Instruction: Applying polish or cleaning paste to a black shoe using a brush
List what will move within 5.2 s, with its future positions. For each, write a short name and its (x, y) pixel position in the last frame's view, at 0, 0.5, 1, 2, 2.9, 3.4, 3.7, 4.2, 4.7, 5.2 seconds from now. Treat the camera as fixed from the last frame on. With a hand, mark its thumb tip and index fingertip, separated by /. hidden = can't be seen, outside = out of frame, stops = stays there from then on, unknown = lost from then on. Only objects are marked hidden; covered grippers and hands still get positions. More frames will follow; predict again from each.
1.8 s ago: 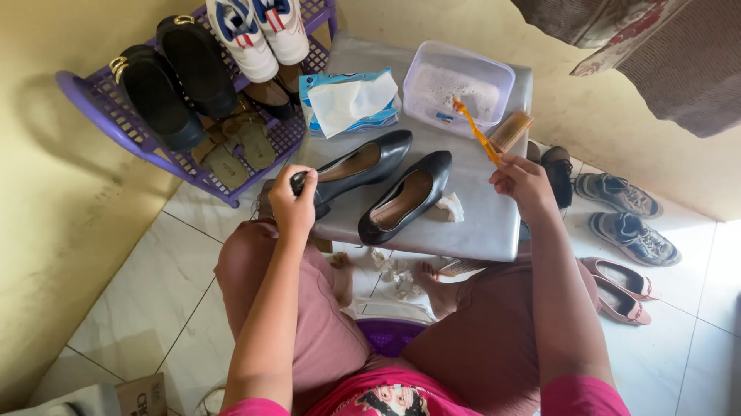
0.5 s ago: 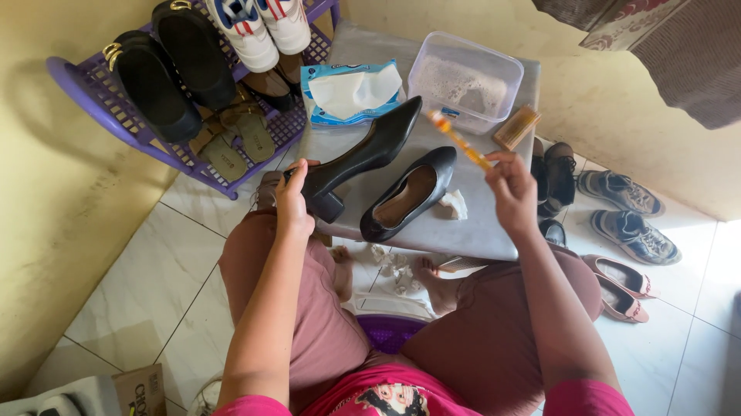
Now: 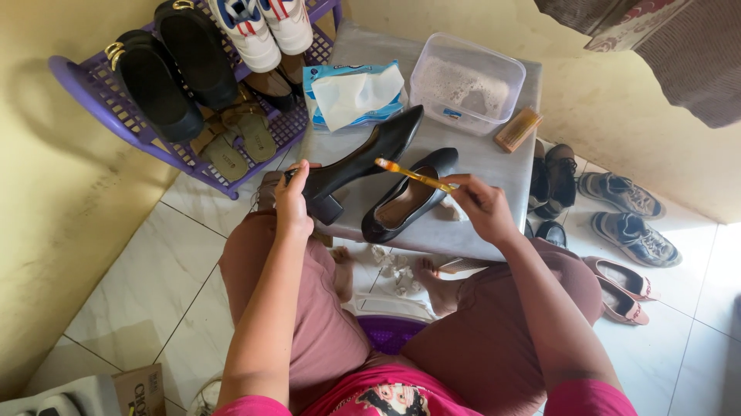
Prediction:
orange toothbrush: (417, 177) (421, 169) (441, 153) (440, 151) (443, 147) (430, 162) (433, 160) (454, 143) (445, 150) (439, 158)
right hand: (456, 193)/(446, 183) (456, 189)/(446, 178) (472, 178)/(463, 166) (471, 180)/(465, 166) (473, 177)/(466, 163) (466, 184)/(455, 173) (466, 184)/(458, 173) (481, 177)/(473, 161) (479, 178)/(470, 165) (477, 183)/(469, 170)

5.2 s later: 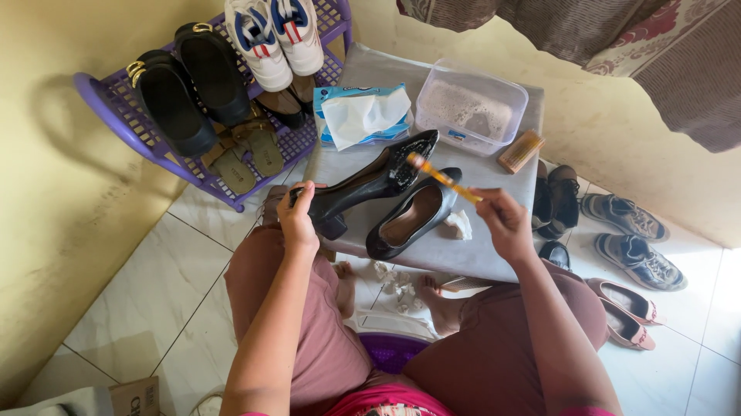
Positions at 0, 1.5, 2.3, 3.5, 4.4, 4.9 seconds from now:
black block-heel pump: (366, 181) (368, 167) (368, 165) (369, 168) (372, 166) (375, 165)
orange toothbrush: (443, 179) (393, 197) (391, 200) (393, 198) stops
left hand: (314, 181)/(318, 189) (314, 177)/(324, 180) (309, 178)/(320, 181) (321, 181)/(331, 190) (327, 188)/(334, 194) (328, 190)/(335, 193)
right hand: (481, 204)/(473, 192) (424, 222)/(414, 215) (430, 222)/(420, 215) (425, 222)/(417, 215) (427, 223)/(419, 215) (430, 223)/(421, 209)

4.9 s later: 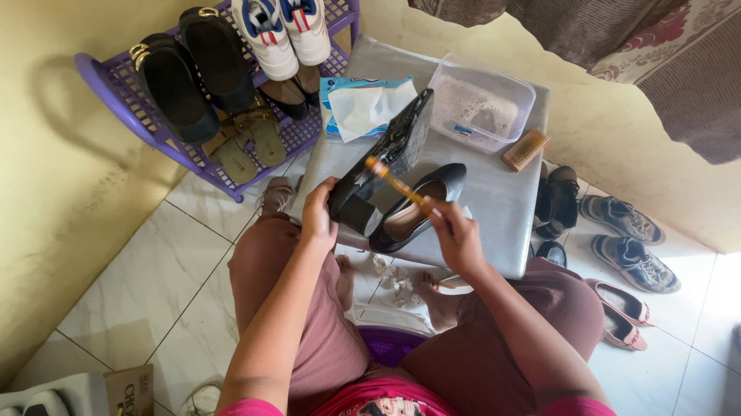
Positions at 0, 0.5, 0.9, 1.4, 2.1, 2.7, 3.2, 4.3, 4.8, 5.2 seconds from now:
black block-heel pump: (382, 157) (384, 155) (368, 150) (369, 148) (369, 147) (373, 149) (378, 152) (381, 166) (382, 170) (385, 173)
orange toothbrush: (401, 186) (395, 191) (391, 202) (396, 188) (383, 197) (388, 194) (393, 203) (458, 153) (461, 157) (451, 157)
left hand: (334, 180)/(341, 183) (337, 178)/(344, 187) (318, 176)/(327, 189) (317, 182)/(330, 184) (306, 186)/(333, 182) (310, 189)/(334, 185) (310, 186)/(336, 184) (322, 190)/(339, 190) (330, 192)/(345, 193) (332, 192)/(345, 193)
right hand: (435, 217)/(427, 203) (432, 221)/(424, 210) (427, 223)/(418, 218) (427, 216)/(419, 203) (417, 224)/(408, 214) (423, 222)/(414, 213) (429, 225)/(423, 217) (482, 190)/(479, 178) stops

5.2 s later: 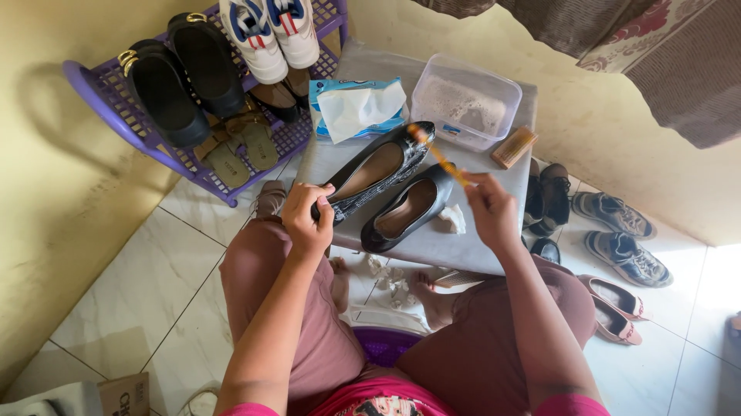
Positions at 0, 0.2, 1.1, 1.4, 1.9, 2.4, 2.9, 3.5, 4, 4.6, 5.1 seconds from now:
black block-heel pump: (373, 172) (373, 171) (366, 167) (365, 167) (365, 166) (364, 165) (366, 167) (364, 165) stops
orange toothbrush: (439, 156) (455, 150) (435, 163) (434, 165) (440, 164) (425, 176) (447, 161) (434, 168) (410, 190) (415, 185) (415, 186)
left hand: (320, 193)/(334, 193) (320, 194)/(334, 193) (307, 190)/(322, 189) (307, 189)/(324, 189) (304, 190)/(322, 189) (301, 188)/(319, 188) (305, 187)/(322, 185) (303, 186)/(320, 183) (301, 188)/(316, 184) (295, 184)/(313, 181) (297, 183)/(314, 181)
right hand: (471, 189)/(464, 177) (481, 182)/(474, 168) (463, 192)/(457, 182) (463, 194)/(457, 182) (470, 191)/(465, 179) (456, 199)/(450, 190) (476, 189)/(469, 177) (468, 196)/(460, 181) (444, 211)/(438, 200) (449, 203)/(443, 196) (449, 203)/(443, 193)

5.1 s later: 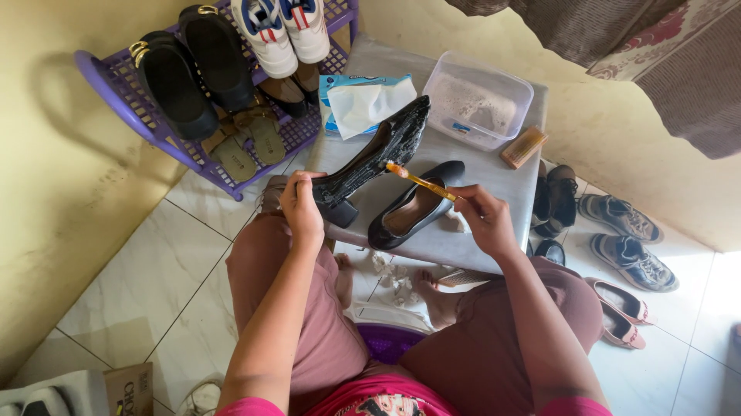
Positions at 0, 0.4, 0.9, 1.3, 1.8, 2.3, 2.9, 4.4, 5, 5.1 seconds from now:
orange toothbrush: (424, 184) (436, 170) (430, 181) (437, 169) (431, 176) (437, 173) (461, 157) (436, 181) (431, 182) (428, 184)
left hand: (305, 177)/(322, 176) (313, 180)/(328, 181) (314, 179)/(329, 180) (314, 180)/(330, 180) (319, 182)/(335, 181) (319, 182)/(335, 180) (321, 181)/(336, 181) (316, 182)/(331, 181) stops
right hand: (458, 201)/(452, 191) (467, 194)/(461, 183) (463, 202)/(456, 192) (470, 193)/(463, 181) (463, 199)/(458, 187) (468, 197)/(461, 185) (487, 190)/(481, 174) (471, 202)/(463, 194) (466, 204)/(459, 195) (465, 204)/(457, 194)

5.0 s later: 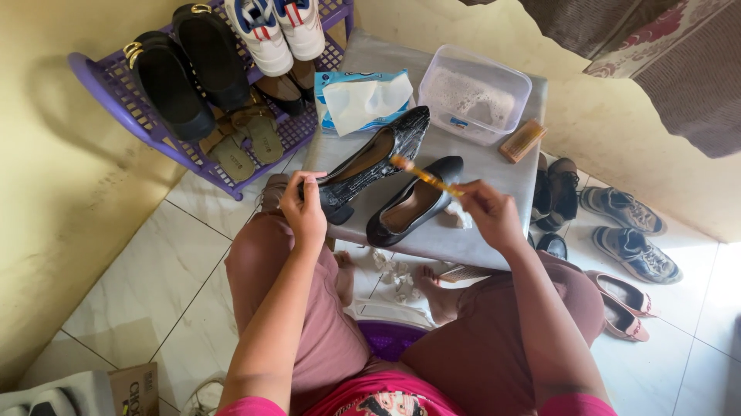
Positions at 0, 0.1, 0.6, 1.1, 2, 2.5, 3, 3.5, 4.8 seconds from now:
black block-heel pump: (368, 163) (368, 162) (365, 159) (366, 159) (366, 153) (364, 151) (356, 146) (364, 149) (367, 152)
orange toothbrush: (428, 178) (425, 181) (434, 167) (415, 188) (376, 205) (377, 196) (375, 203) (386, 192) (378, 200)
left hand: (309, 180)/(325, 179) (310, 181)/(324, 179) (307, 179)/(321, 178) (308, 178)/(322, 178) (304, 173)/(322, 171) (300, 176)/(321, 174) (293, 177)/(308, 176) (302, 182)/(318, 179) (301, 177)/(320, 179)
right hand: (464, 199)/(457, 191) (463, 200)/(454, 190) (466, 192)/(458, 180) (454, 204)/(445, 195) (413, 223)/(404, 215) (412, 218)/(405, 214) (414, 218)/(403, 212) (422, 212)/(416, 212) (413, 217)/(405, 211)

